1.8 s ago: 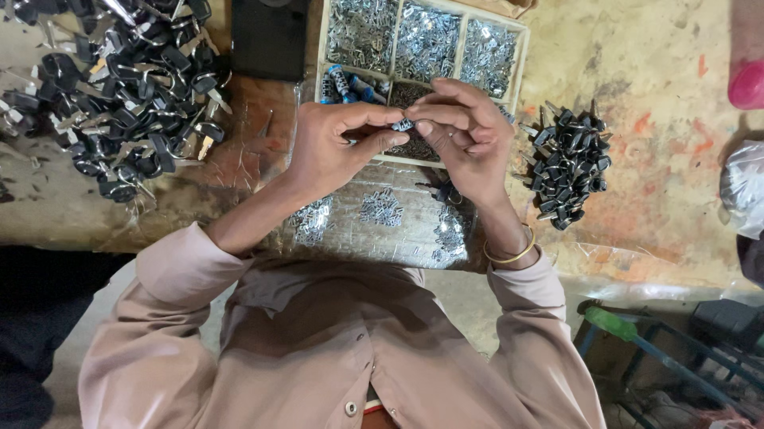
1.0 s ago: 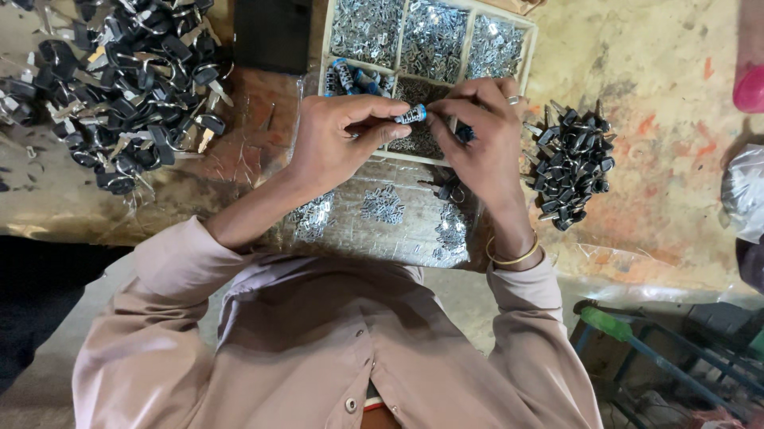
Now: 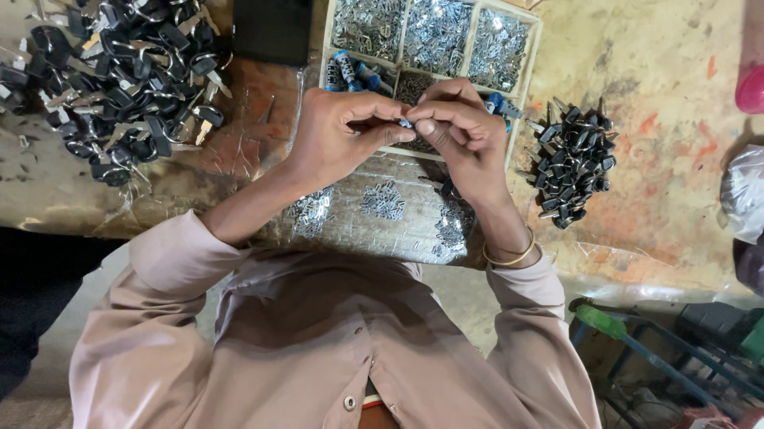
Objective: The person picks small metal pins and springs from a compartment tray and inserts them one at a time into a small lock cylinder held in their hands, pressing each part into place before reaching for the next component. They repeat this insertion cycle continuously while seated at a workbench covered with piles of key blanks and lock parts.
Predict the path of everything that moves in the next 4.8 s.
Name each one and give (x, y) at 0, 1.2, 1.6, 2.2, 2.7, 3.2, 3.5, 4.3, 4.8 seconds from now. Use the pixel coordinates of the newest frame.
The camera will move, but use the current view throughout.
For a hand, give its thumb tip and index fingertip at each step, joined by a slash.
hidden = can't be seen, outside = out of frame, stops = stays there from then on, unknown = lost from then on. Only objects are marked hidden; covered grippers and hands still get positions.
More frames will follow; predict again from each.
small lock cylinder with blue end: (406, 122) (415, 118) (413, 118) (412, 120) (413, 120) (411, 118) (419, 115) (415, 118) (418, 111)
right hand: (419, 126)/(416, 115) (432, 122)/(434, 110) (428, 120)/(430, 106) (423, 123)/(427, 109) (424, 118)/(427, 108) (426, 121)/(420, 107) (429, 126)/(435, 114) (432, 126)/(433, 113) (461, 135)/(464, 121)

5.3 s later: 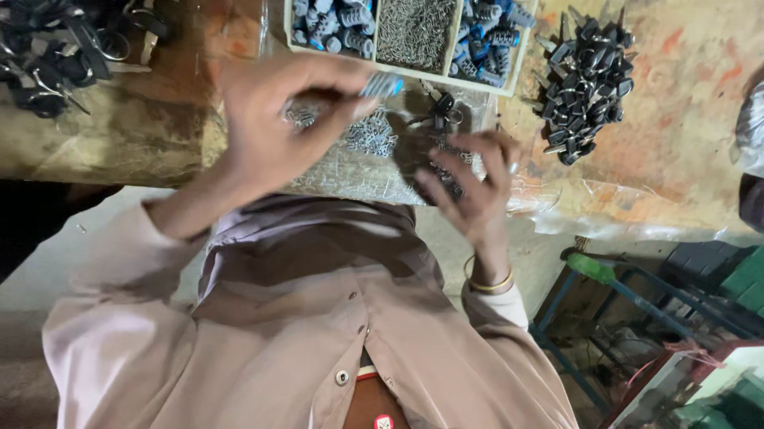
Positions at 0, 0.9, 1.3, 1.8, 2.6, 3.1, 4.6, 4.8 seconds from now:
small lock cylinder with blue end: (382, 86) (354, 190) (344, 188) (340, 187) (364, 187) (342, 184) (322, 182) (325, 181)
left hand: (361, 101)/(355, 84) (345, 199)/(340, 184) (329, 196)/(330, 183) (327, 198)/(324, 186) (350, 196)/(350, 185) (334, 195)/(328, 181) (317, 196)/(309, 182) (321, 195)/(310, 181)
right hand: (416, 170)/(434, 150) (372, 197)/(380, 185) (357, 196)/(351, 178) (374, 193)/(374, 186) (370, 196)/(378, 186) (369, 207)/(372, 197) (352, 194)/(364, 153) (353, 201)/(353, 177)

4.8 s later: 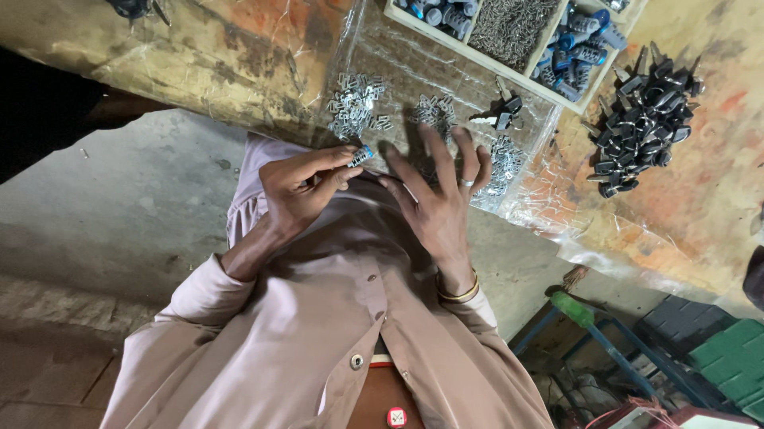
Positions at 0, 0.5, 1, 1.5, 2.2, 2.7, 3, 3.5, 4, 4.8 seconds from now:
small lock cylinder with blue end: (359, 156) (379, 162) (371, 160) (382, 166) (392, 166) (386, 174) (382, 171) (384, 170) (386, 169) (399, 171)
left hand: (351, 169)/(345, 153) (368, 174)/(368, 156) (359, 171)/(359, 157) (371, 177)/(372, 160) (379, 176)/(382, 163) (376, 181)/(375, 167) (371, 181)/(368, 166) (372, 178)/(370, 163) (377, 178)/(372, 163) (377, 183)/(387, 170)
right hand: (383, 183)/(390, 158) (396, 176)/(401, 164) (377, 169)/(392, 152) (407, 182)/(414, 176) (394, 180)/(412, 169) (447, 198)/(468, 187) (421, 205)/(457, 178) (420, 208)/(453, 179) (427, 204)/(431, 202) (400, 189)/(421, 172)

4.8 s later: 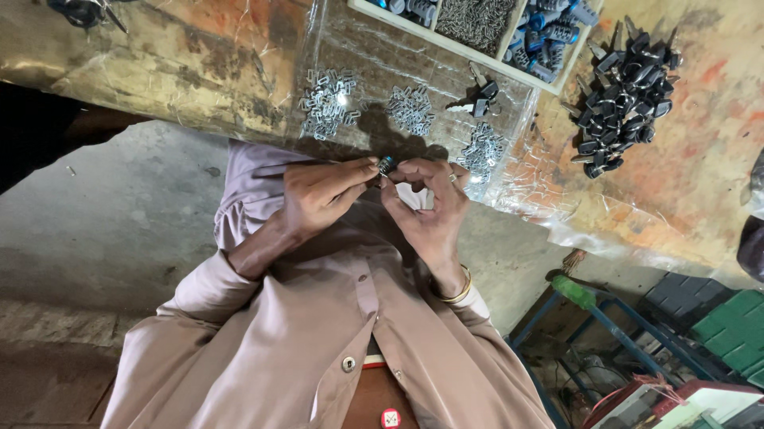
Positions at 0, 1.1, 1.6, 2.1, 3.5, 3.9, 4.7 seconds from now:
small lock cylinder with blue end: (384, 167) (375, 165) (462, 96) hidden hidden hidden hidden
small lock cylinder with blue end: hidden hidden hidden hidden hidden outside (453, 6)
pair of black-headed keys: (481, 98) (427, 168) hidden hidden hidden hidden hidden
left hand: (363, 180)/(371, 167) (377, 168)/(381, 155) (395, 183)/(387, 162) (388, 173)/(386, 156) outside outside (440, 21)/outside
right hand: (386, 185)/(405, 166) (425, 176)/(432, 159) (526, 119)/(520, 97) unknown

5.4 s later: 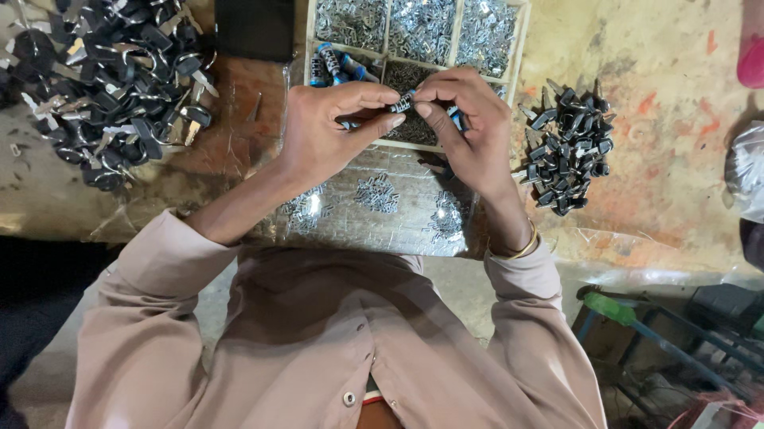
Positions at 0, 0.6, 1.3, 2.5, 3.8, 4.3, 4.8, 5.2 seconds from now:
right hand: (417, 106)/(421, 93) (423, 108)/(430, 99) (418, 113)/(412, 100) (426, 113)/(433, 103) (432, 96)/(434, 88) (423, 111)/(420, 97) (426, 109)/(419, 94) (420, 112)/(415, 95)

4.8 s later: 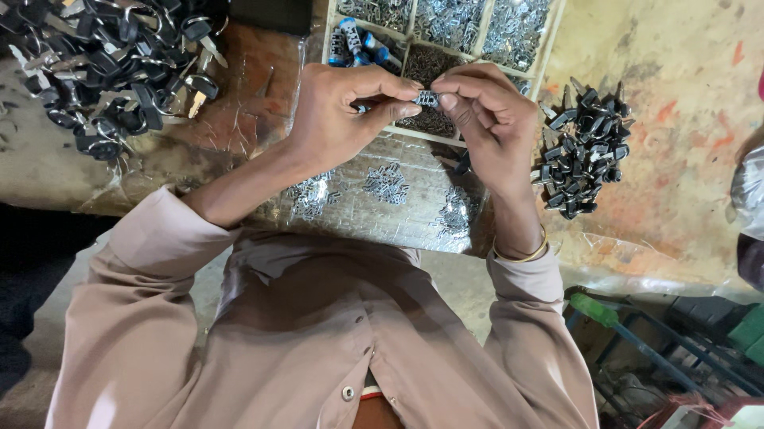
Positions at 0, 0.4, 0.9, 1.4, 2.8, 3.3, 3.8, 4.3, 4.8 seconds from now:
small lock cylinder with blue end: (426, 98) (422, 96) (425, 91) (417, 96) (362, 222) stops
left hand: (412, 105)/(411, 87) (412, 105)/(411, 87) (412, 95)/(414, 80) (401, 104)/(393, 91) (352, 233)/(352, 217) stops
right hand: (442, 98)/(436, 82) (435, 101)/(432, 82) (490, 98)/(497, 65) (453, 172)/(461, 154) (378, 228)/(393, 214) (384, 229)/(395, 203) (364, 237)/(382, 195) (393, 238)/(397, 231) (374, 231)/(401, 211)

